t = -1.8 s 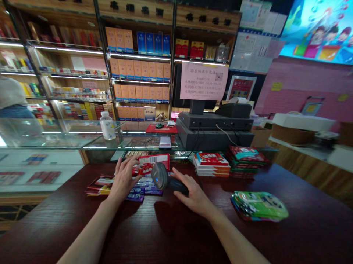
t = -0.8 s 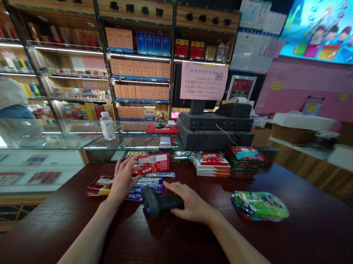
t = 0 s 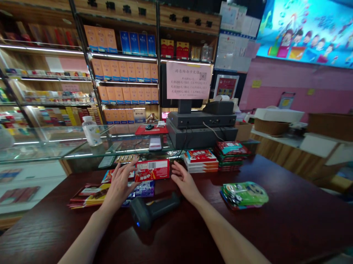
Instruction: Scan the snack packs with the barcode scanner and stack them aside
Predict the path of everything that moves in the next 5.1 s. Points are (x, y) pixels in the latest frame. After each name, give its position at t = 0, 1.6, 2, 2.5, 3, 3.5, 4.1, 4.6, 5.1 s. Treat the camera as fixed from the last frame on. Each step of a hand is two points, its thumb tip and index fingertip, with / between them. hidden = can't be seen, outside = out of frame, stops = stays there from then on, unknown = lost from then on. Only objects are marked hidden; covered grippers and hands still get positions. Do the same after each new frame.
red snack pack: (152, 170) (186, 157) (197, 154) (202, 156) stops
right hand: (172, 176)/(173, 162) (203, 162)/(201, 150) (213, 158)/(211, 148) (217, 163)/(214, 152) (217, 164)/(213, 155) (216, 164)/(213, 156) (216, 165)/(214, 155) (204, 168)/(200, 158) (178, 171)/(174, 162)

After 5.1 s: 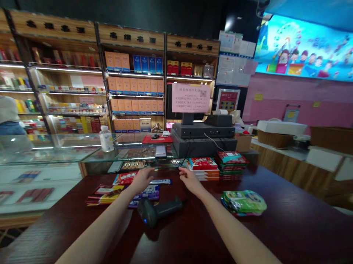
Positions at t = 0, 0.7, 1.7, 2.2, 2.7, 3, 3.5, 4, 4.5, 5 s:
red snack pack: (126, 178) (126, 178) (128, 173) (149, 169) (166, 166) (167, 167) (166, 169) (165, 172) (168, 174) (167, 178)
left hand: (151, 177)/(155, 170) (122, 177)/(124, 173) (113, 171)/(114, 171) (133, 167)/(135, 166) (149, 175)/(150, 167) (149, 178)/(152, 171) (150, 179)/(150, 168) (149, 179)/(152, 172) (152, 181)/(154, 169) (154, 184)/(154, 166)
right hand: (181, 177)/(178, 168) (151, 178)/(148, 171) (140, 176)/(138, 170) (164, 176)/(161, 166) (182, 177)/(179, 167) (182, 177)/(181, 167) (181, 179)/(179, 170) (180, 179)/(178, 173) (185, 173)/(181, 170) (183, 173)/(179, 171)

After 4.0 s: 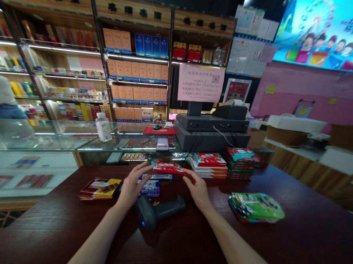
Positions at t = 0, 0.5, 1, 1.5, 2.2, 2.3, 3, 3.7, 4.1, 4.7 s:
black barcode scanner: (158, 211) (158, 211) (158, 211) (158, 211) (155, 212) (153, 212) (167, 190) (169, 185) (169, 186) (152, 211)
red snack pack: (167, 168) (171, 170) (170, 175) (163, 170) (152, 163) (152, 163) stops
left hand: (150, 176)/(152, 167) (153, 177)/(155, 164) (154, 180)/(155, 161) (149, 180)/(148, 162) (140, 175)/(136, 163) (140, 175)/(136, 163) (140, 176)/(136, 164) stops
right hand: (185, 176)/(182, 170) (190, 171)/(186, 167) (189, 171)/(184, 167) (186, 174)/(185, 162) (166, 227)/(158, 195) (166, 224)/(157, 196) (172, 203)/(170, 182) (175, 198)/(176, 172) (175, 200)/(176, 172) (160, 229)/(154, 195)

